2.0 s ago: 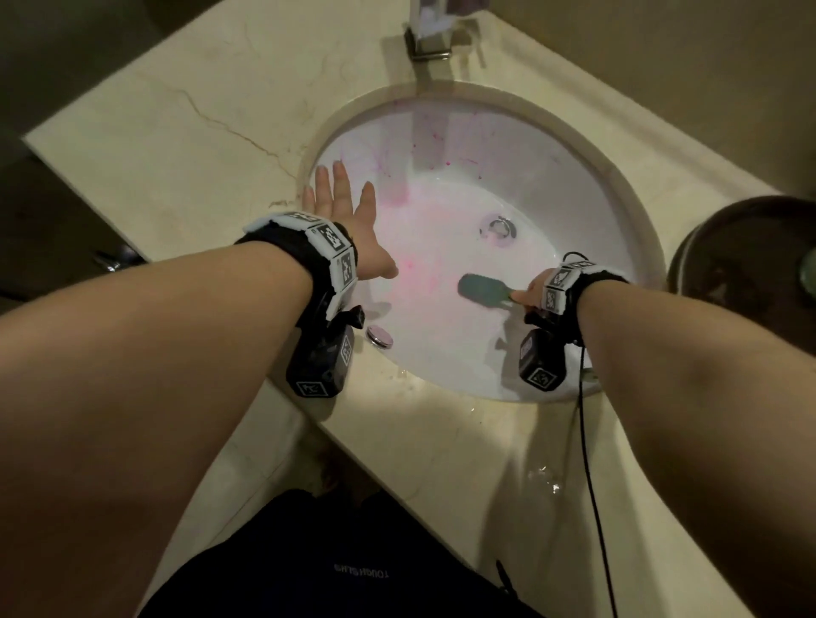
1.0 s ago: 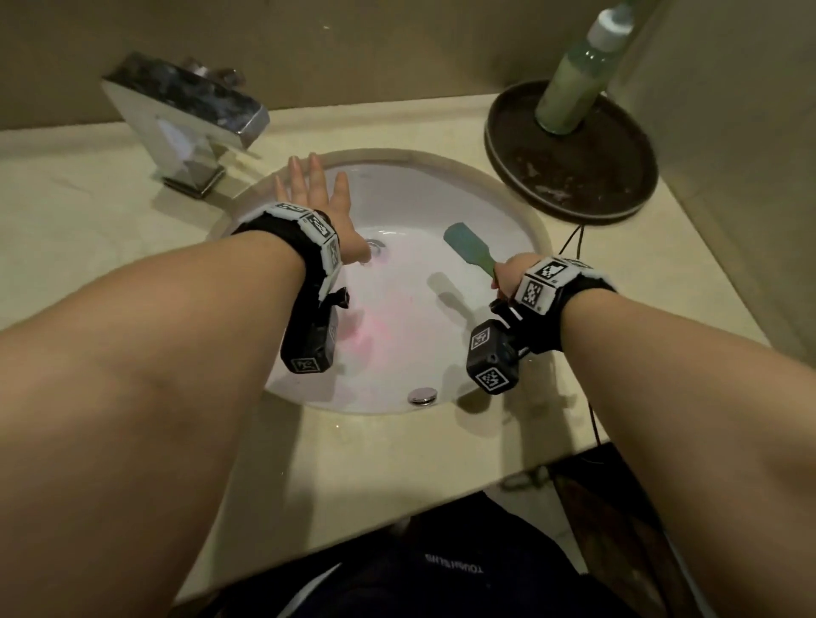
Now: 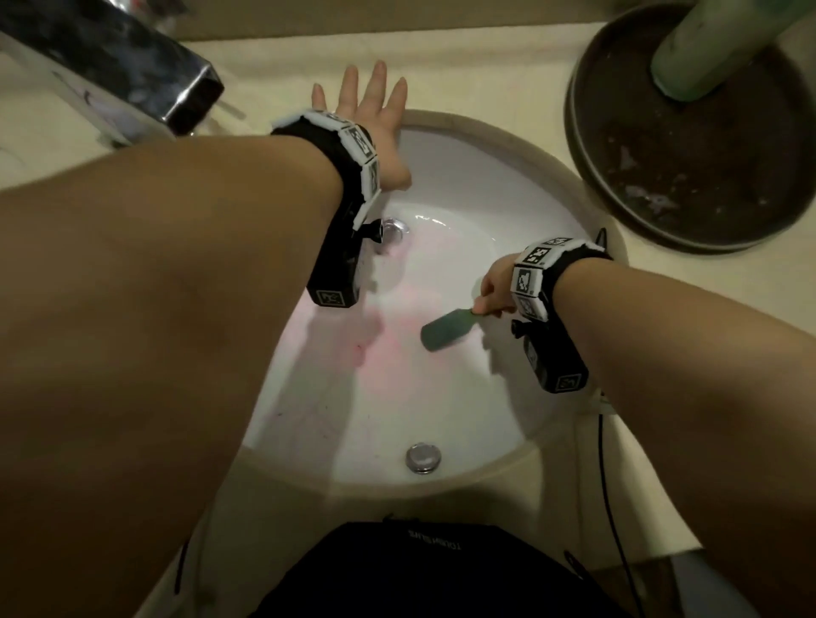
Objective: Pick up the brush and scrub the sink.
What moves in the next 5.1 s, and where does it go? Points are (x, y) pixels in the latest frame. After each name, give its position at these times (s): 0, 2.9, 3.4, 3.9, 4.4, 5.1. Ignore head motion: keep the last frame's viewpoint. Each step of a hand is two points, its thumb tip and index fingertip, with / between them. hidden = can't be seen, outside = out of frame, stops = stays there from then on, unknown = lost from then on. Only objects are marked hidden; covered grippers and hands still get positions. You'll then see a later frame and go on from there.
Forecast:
teal scrub brush: (454, 326) hidden hidden (417, 254) (399, 250) (408, 230)
left hand: (398, 180)/(401, 82) (337, 198)/(349, 103) (334, 198)/(350, 102) (329, 194)/(352, 100) (321, 192)/(351, 100) (320, 194)/(350, 101)

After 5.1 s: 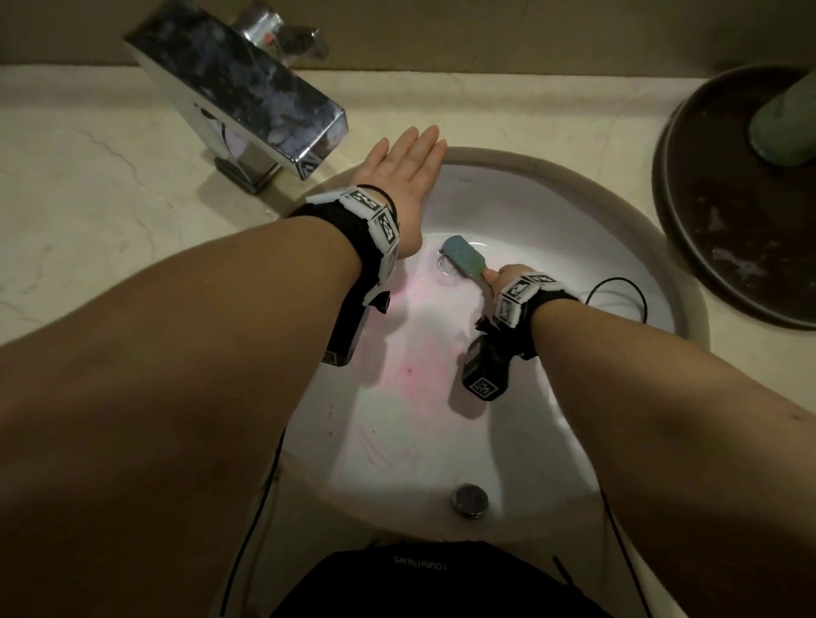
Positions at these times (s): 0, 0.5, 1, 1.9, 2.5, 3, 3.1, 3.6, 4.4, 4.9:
teal scrub brush: (468, 261) (495, 259) (415, 283) (423, 275) (366, 312) (362, 339) (359, 348) (362, 336) (416, 281) (425, 275)
left hand: (396, 222)/(438, 137) (395, 225)/(438, 137) (396, 225)/(438, 137) (281, 270)/(293, 184) (284, 269)/(295, 184) (271, 285)/(267, 218) (261, 293)/(252, 228) (295, 327)/(261, 246) (310, 304)/(264, 217) (311, 306)/(263, 215)
right hand: (484, 305)/(488, 277) (515, 278)/(526, 277) (439, 298)/(443, 298) (437, 304)/(444, 291) (407, 339)/(410, 326) (399, 354)/(411, 357) (391, 350)/(397, 359) (399, 369)/(397, 340) (431, 309)/(440, 302) (439, 314)/(442, 293)

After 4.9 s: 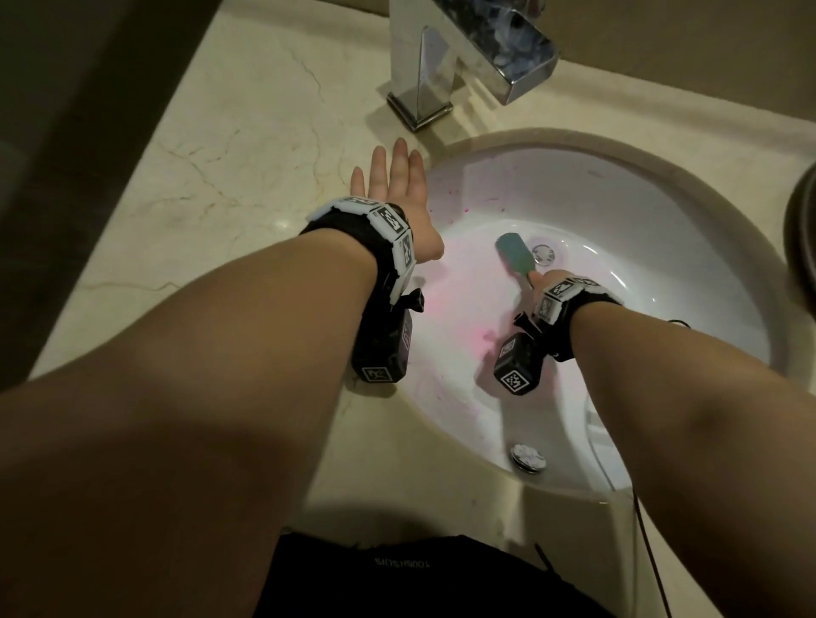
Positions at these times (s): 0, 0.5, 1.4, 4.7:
teal scrub brush: (519, 257) (475, 253) (477, 305) (557, 333)
left hand: (425, 245)/(411, 154) (419, 239)/(411, 156) (416, 239)/(410, 154) (453, 305)/(400, 225)
right hand: (524, 295)/(528, 279) (500, 298)/(495, 273) (494, 307)/(525, 317) (579, 327)/(602, 336)

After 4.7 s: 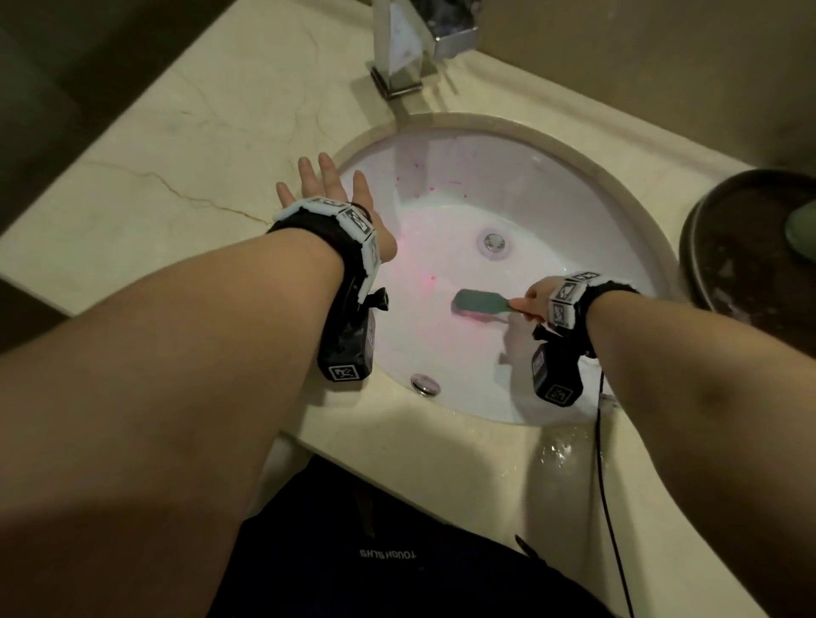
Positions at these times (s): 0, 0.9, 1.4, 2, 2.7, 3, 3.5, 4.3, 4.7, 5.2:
teal scrub brush: (488, 303) (423, 178) (454, 165) (434, 166) (449, 177) (445, 188) (457, 201) (454, 207) (433, 202) (431, 196)
left hand: (389, 243)/(356, 165) (377, 168)/(392, 114) (383, 158)/(408, 111) (380, 165)/(409, 107) (380, 165)/(407, 108) (379, 166)/(407, 107) (378, 165)/(407, 110) (385, 167)/(408, 109) stops
right hand: (510, 303)/(525, 309) (448, 182)/(451, 196) (478, 170)/(480, 190) (462, 171)/(464, 190) (480, 184)/(478, 202) (474, 192)/(473, 208) (483, 212)/(479, 222) (475, 218)/(484, 231) (457, 206)/(463, 220) (461, 199)/(461, 210)

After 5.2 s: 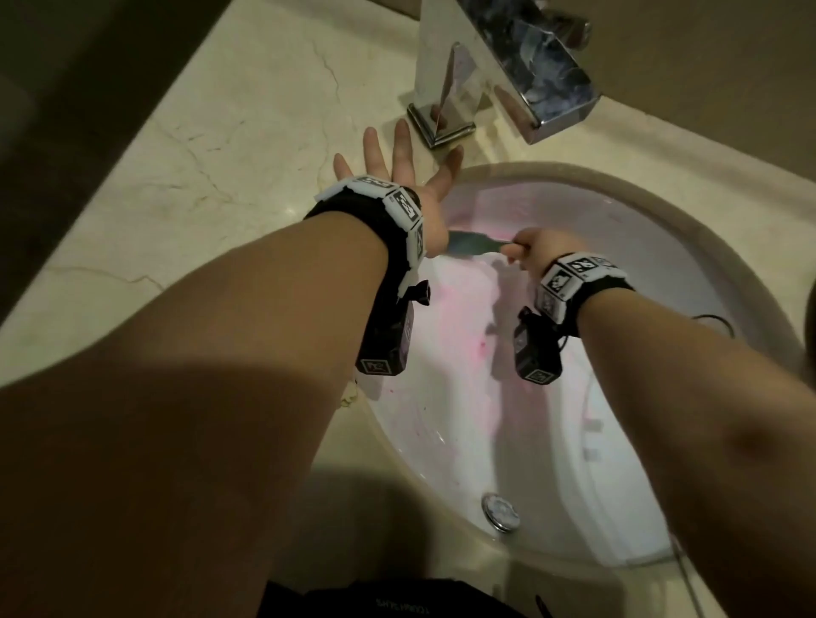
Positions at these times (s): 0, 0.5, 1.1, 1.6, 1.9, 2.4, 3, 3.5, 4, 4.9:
teal scrub brush: (474, 243) (483, 233) (468, 222) (480, 202) (538, 208) (534, 217) (536, 219) (545, 211) (556, 215) (499, 222)
left hand: (432, 229)/(454, 153) (423, 227)/(454, 152) (440, 227)/(455, 152) (438, 228)/(455, 153) (420, 232)/(455, 153) (422, 227)/(453, 154) (424, 224)/(454, 152) (424, 225)/(454, 153) (420, 229)/(455, 152) (415, 223)/(455, 149)
right hand: (512, 247)/(512, 260) (523, 233)/(523, 247) (509, 219)/(511, 236) (520, 201)/(523, 221) (577, 210)/(578, 229) (574, 224)/(571, 248) (578, 225)/(575, 247) (586, 215)/(581, 238) (596, 224)/(591, 245) (537, 232)/(534, 248)

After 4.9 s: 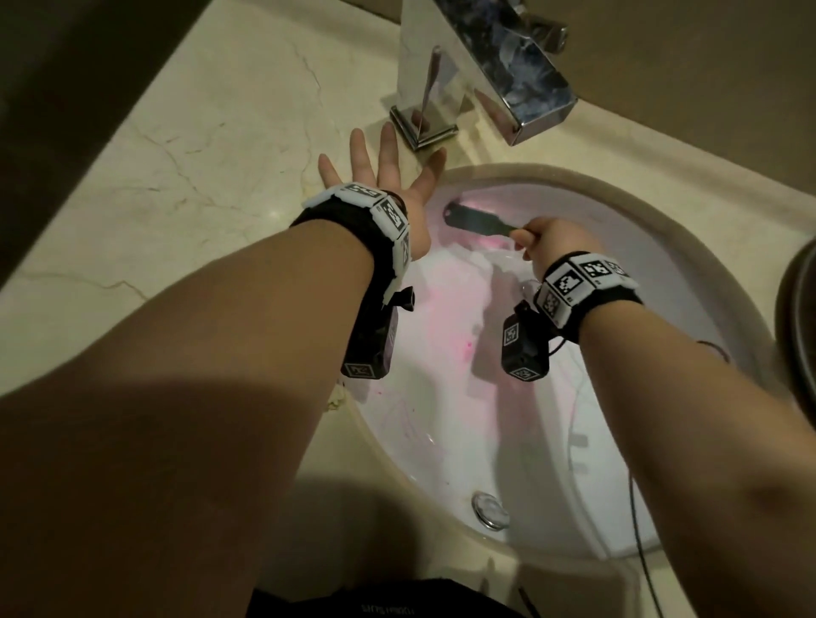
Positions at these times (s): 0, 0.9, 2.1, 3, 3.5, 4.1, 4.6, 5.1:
teal scrub brush: (483, 223) (507, 233) (472, 246) (494, 255) (456, 256) (478, 214) (448, 210) (460, 204)
left hand: (400, 225)/(438, 151) (394, 213)/(436, 150) (403, 224)/(437, 151) (396, 223)/(437, 153) (409, 224)/(437, 154) (393, 221)/(438, 157) (350, 268)/(365, 192) (344, 292)/(363, 204)
right hand: (521, 232)/(518, 248) (546, 244)/(539, 260) (499, 256)/(500, 269) (518, 274)/(521, 278) (490, 261)/(492, 277) (515, 217)/(515, 237) (476, 220)/(482, 238) (491, 213)/(495, 232)

